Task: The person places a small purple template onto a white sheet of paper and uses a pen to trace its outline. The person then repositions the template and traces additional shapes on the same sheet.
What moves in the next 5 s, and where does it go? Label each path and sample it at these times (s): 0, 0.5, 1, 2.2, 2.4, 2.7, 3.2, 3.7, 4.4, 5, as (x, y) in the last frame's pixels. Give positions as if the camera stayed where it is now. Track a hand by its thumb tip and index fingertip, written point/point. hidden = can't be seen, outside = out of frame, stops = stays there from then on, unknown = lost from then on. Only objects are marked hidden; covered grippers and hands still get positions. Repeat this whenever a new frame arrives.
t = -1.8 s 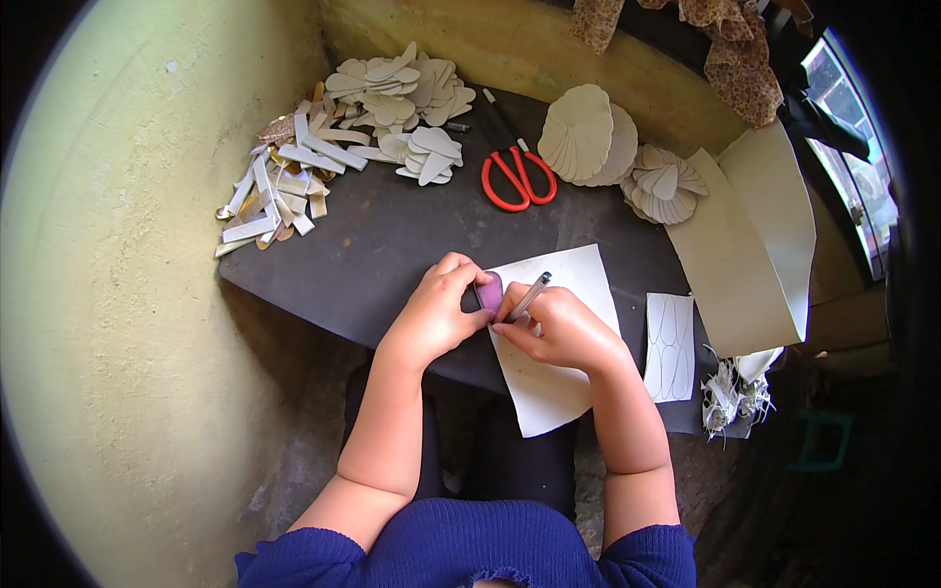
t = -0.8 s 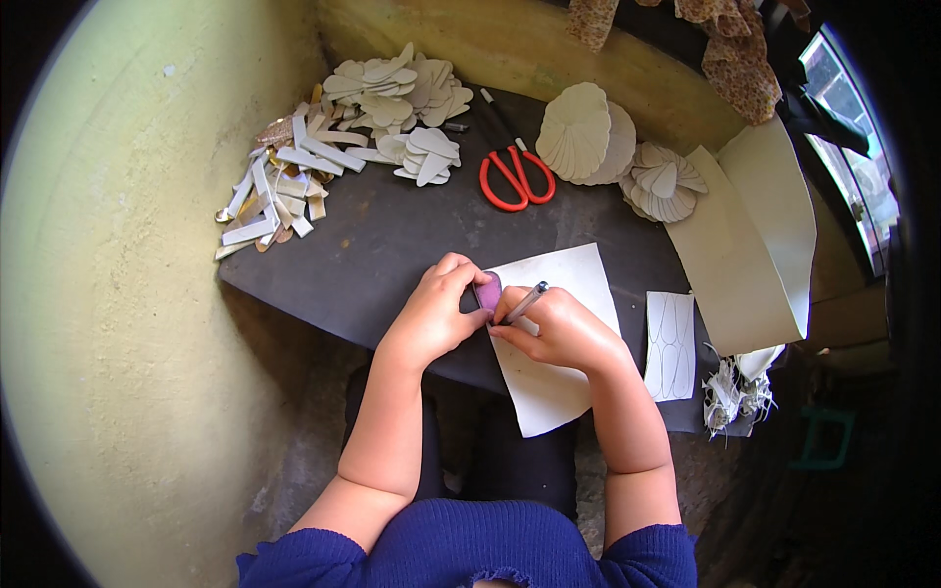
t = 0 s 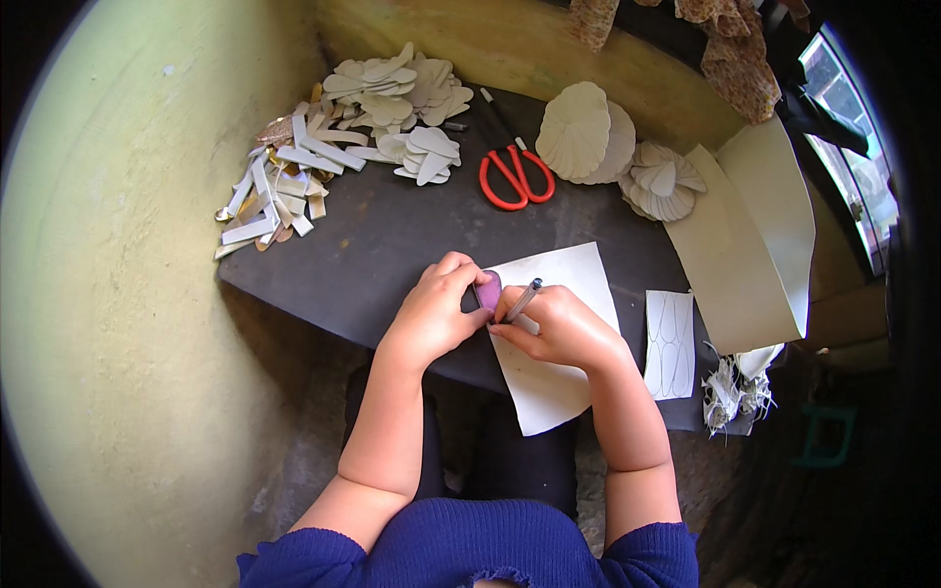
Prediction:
gray ballpoint pen: (520, 303) (522, 305) (522, 306) (525, 303) (524, 302) (533, 301) (521, 303) (520, 300) (521, 302) (545, 235)
left hand: (483, 309)/(484, 283) (483, 290)/(482, 280) stops
right hand: (498, 334)/(509, 320) (496, 332)/(511, 317) (498, 331)/(511, 318) (494, 324)/(506, 311) (495, 324)/(507, 311) (494, 319)/(509, 308) (489, 318)/(505, 307) (491, 319)/(504, 308) (489, 308)/(500, 299) (508, 286)/(516, 265)

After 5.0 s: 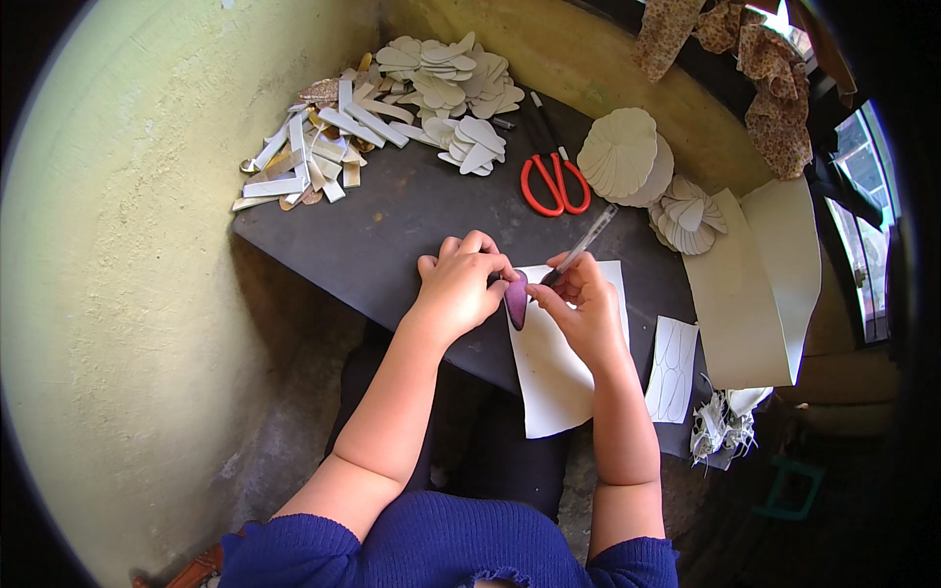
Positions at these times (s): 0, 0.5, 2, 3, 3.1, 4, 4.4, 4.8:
gray ballpoint pen: (579, 245) (538, 277) (536, 294) (539, 278) (539, 278) (540, 284) (540, 284) (565, 274)
left hand: (504, 291)/(507, 285) (502, 291)/(503, 276) (503, 287)/(505, 283) (487, 279)/(503, 282) (487, 278)/(503, 282) (484, 277)/(508, 279) (484, 278)/(505, 277) (515, 305)/(507, 279)
right hand: (535, 289)/(546, 270) (513, 300)/(513, 285) (511, 305)/(517, 297) (515, 298)/(515, 293) (515, 299)/(516, 293) (513, 296)/(514, 291) (513, 293)/(513, 285) (526, 278)/(525, 269)

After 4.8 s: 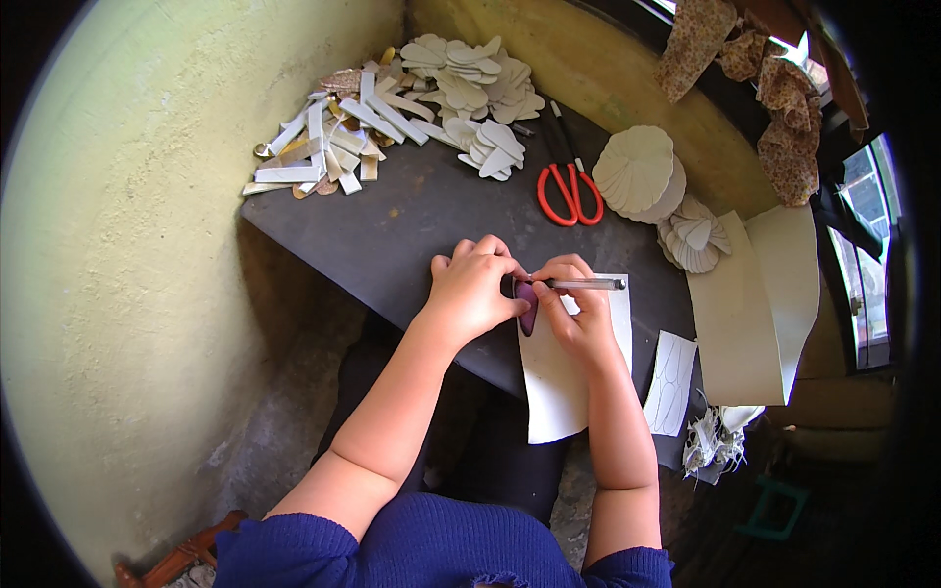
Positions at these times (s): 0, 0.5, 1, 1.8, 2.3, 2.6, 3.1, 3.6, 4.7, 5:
gray ballpoint pen: (576, 284) (559, 273) (555, 278) (555, 273) (556, 272) (557, 272) (565, 267) (571, 266) (611, 244) (619, 246)
left hand: (523, 311)/(516, 285) (517, 312)/(516, 273) (518, 309)/(516, 268) (516, 310)/(514, 270) (516, 311)/(513, 267) (516, 312)/(511, 266) (517, 313)/(510, 268) (516, 313)/(511, 281) stops
right hand: (538, 285)/(538, 277) (526, 291)/(528, 281) (523, 287)/(528, 280) (524, 286)/(529, 281) (524, 283)/(529, 277) (526, 281)/(530, 276) (534, 275)/(534, 269) (540, 274)/(543, 268) (578, 264)/(581, 261) (587, 264)/(589, 263)

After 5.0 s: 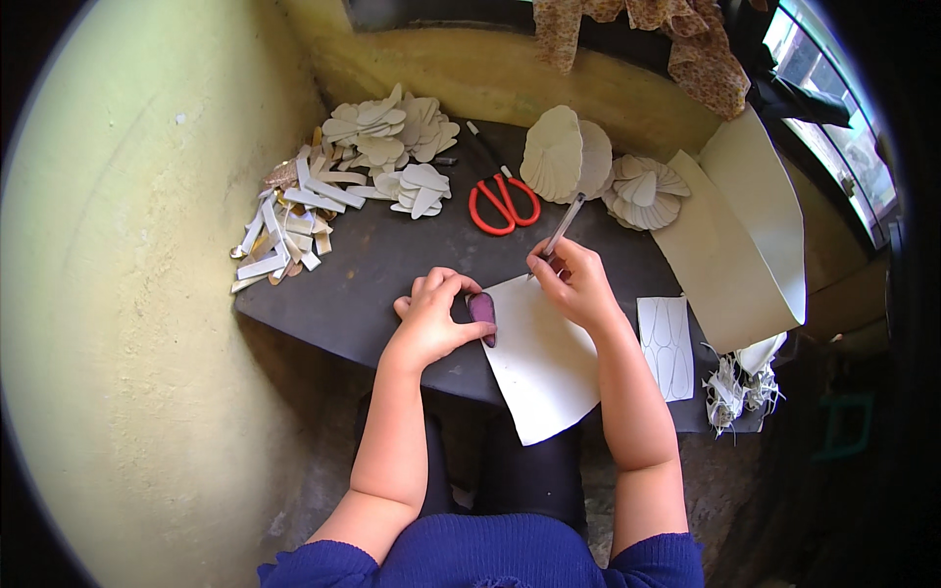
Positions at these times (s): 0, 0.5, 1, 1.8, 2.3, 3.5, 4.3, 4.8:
small purple teardrop template: (482, 316) (470, 304) (467, 304) (458, 275) (505, 288) (507, 317) stops
gray ballpoint pen: (559, 234) (554, 233) (539, 238) (540, 289) (560, 282) (541, 313) (534, 316) (533, 318)
left hand: (491, 335)/(473, 298) (475, 313)/(473, 264) (474, 314)/(472, 268) (450, 280)/(464, 270) (483, 304)/(498, 292) (493, 326)/(492, 291) (496, 319)/(494, 291) unknown
right hand: (533, 263)/(537, 261) (529, 263)/(531, 260) (517, 272)/(521, 269) (504, 277)/(501, 270) (516, 281)/(518, 262) (515, 329)/(515, 294) (518, 346)/(510, 295) (518, 347)/(509, 293)

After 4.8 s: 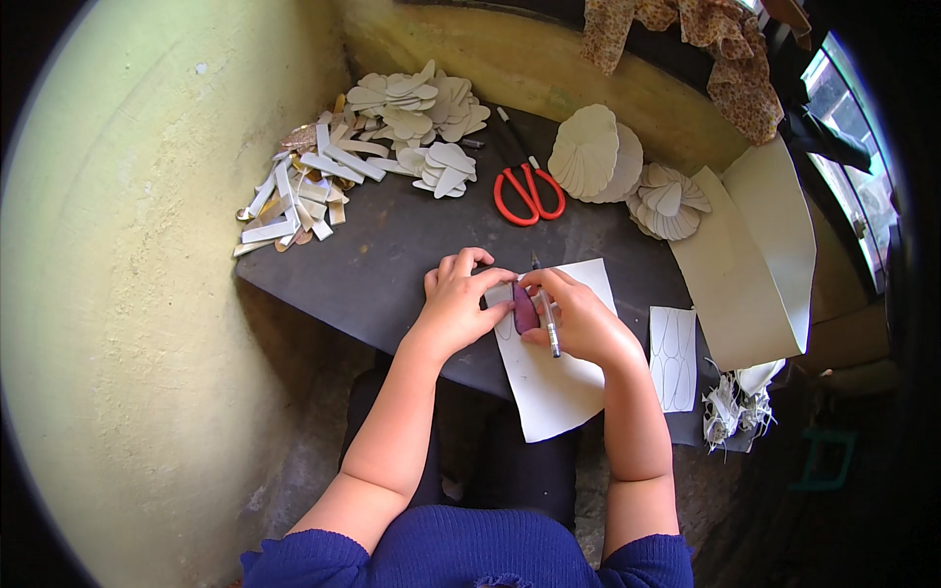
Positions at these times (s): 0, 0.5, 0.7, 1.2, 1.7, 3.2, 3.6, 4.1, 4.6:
gray ballpoint pen: (548, 313) (546, 312) (545, 312) (542, 309) (539, 309) (557, 259) stops
right hand: (530, 342)/(527, 285) (529, 343)/(526, 285) (529, 343)/(525, 286) (525, 343)/(520, 284) (525, 343)/(522, 284) (529, 271)/(538, 263) stops

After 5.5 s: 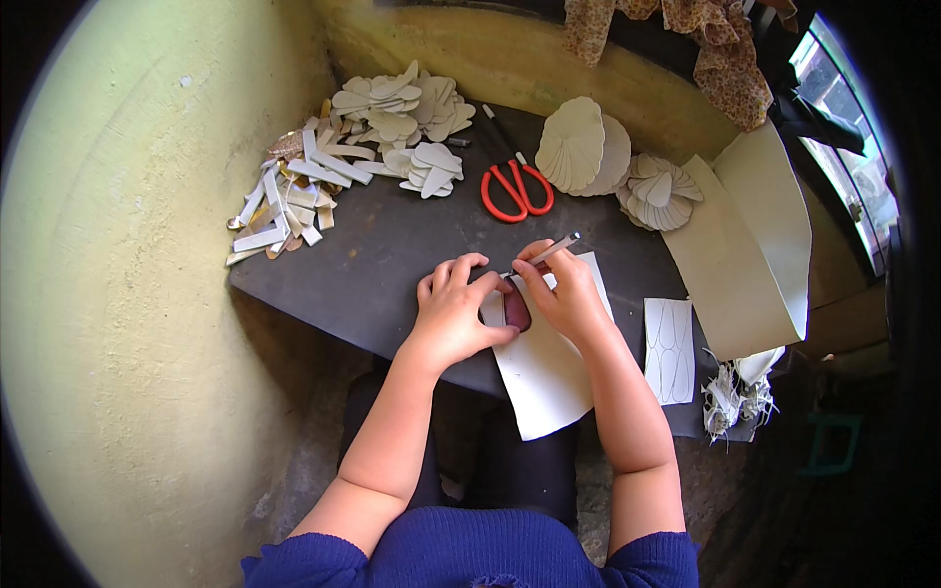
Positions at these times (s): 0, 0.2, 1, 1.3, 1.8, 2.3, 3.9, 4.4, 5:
right hand: (521, 266)/(525, 262) (521, 266)/(525, 262) (523, 265)/(526, 260) (524, 264)/(527, 261) (524, 266)/(528, 263) (522, 268)/(530, 264) (525, 278)/(532, 279) stops

